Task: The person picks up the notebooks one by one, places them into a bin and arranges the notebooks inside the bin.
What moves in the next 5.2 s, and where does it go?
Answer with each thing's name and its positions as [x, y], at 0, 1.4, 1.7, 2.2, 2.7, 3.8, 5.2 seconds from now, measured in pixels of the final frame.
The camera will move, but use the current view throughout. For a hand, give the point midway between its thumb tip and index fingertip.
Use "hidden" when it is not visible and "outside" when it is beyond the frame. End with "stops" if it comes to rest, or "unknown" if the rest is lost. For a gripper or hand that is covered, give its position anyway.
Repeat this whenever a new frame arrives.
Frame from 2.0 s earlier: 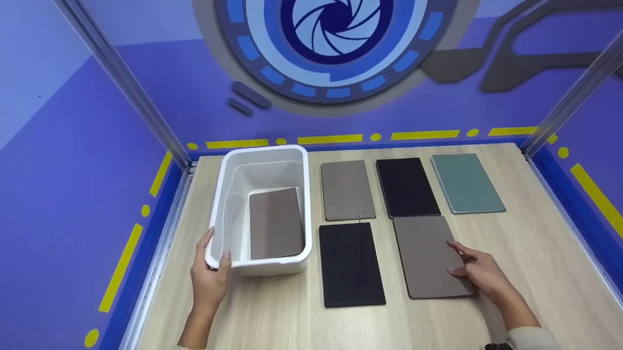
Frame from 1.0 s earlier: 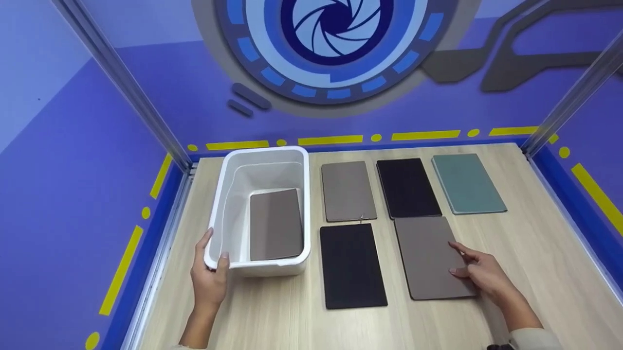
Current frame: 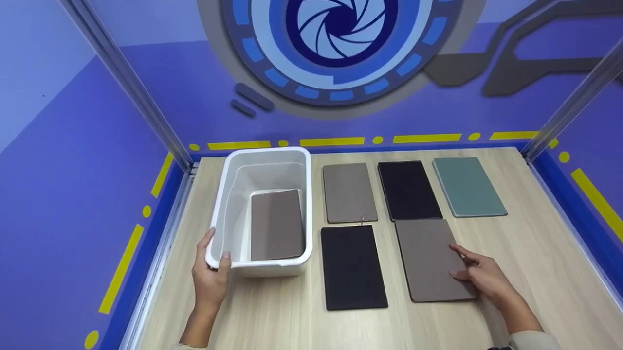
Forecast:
gray-brown notebook: [436, 260] [436, 260] [436, 260] [436, 260] [436, 260] [439, 257] [444, 236]
right hand: [454, 261] [455, 261] [455, 260] [454, 260] [455, 260] [458, 257] [467, 235]

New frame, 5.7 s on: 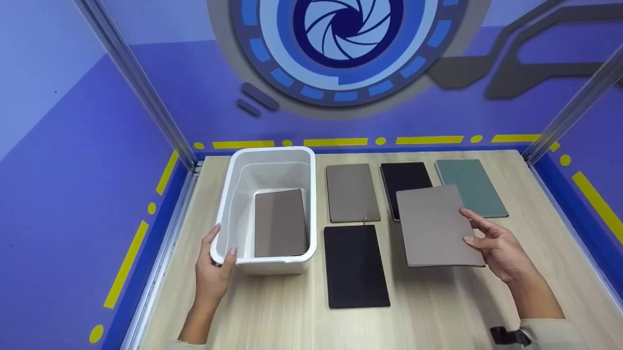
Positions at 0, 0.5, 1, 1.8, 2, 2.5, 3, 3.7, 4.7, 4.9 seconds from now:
gray-brown notebook: [439, 227] [434, 220] [429, 214] [422, 209] [420, 207] [413, 206] [402, 204] [381, 202] [352, 191] [343, 191]
right hand: [463, 226] [460, 220] [454, 215] [449, 209] [447, 208] [439, 207] [428, 206] [409, 202] [380, 191] [372, 190]

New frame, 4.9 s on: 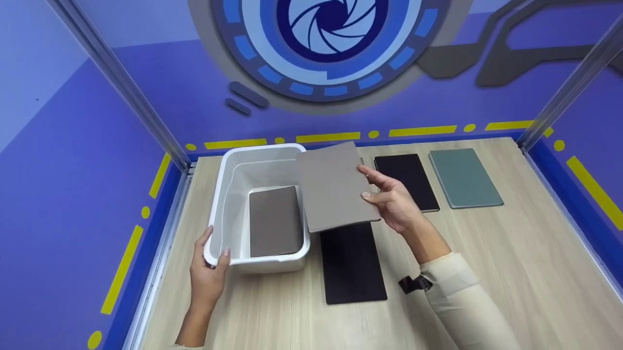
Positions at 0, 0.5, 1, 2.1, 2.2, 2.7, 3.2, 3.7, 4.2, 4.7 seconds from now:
gray-brown notebook: [336, 187] [306, 189] [277, 192] [272, 219] stops
right hand: [364, 185] [333, 186] [302, 187] [318, 199] [327, 202] [376, 224] [388, 237] [383, 248] [369, 257] [366, 259]

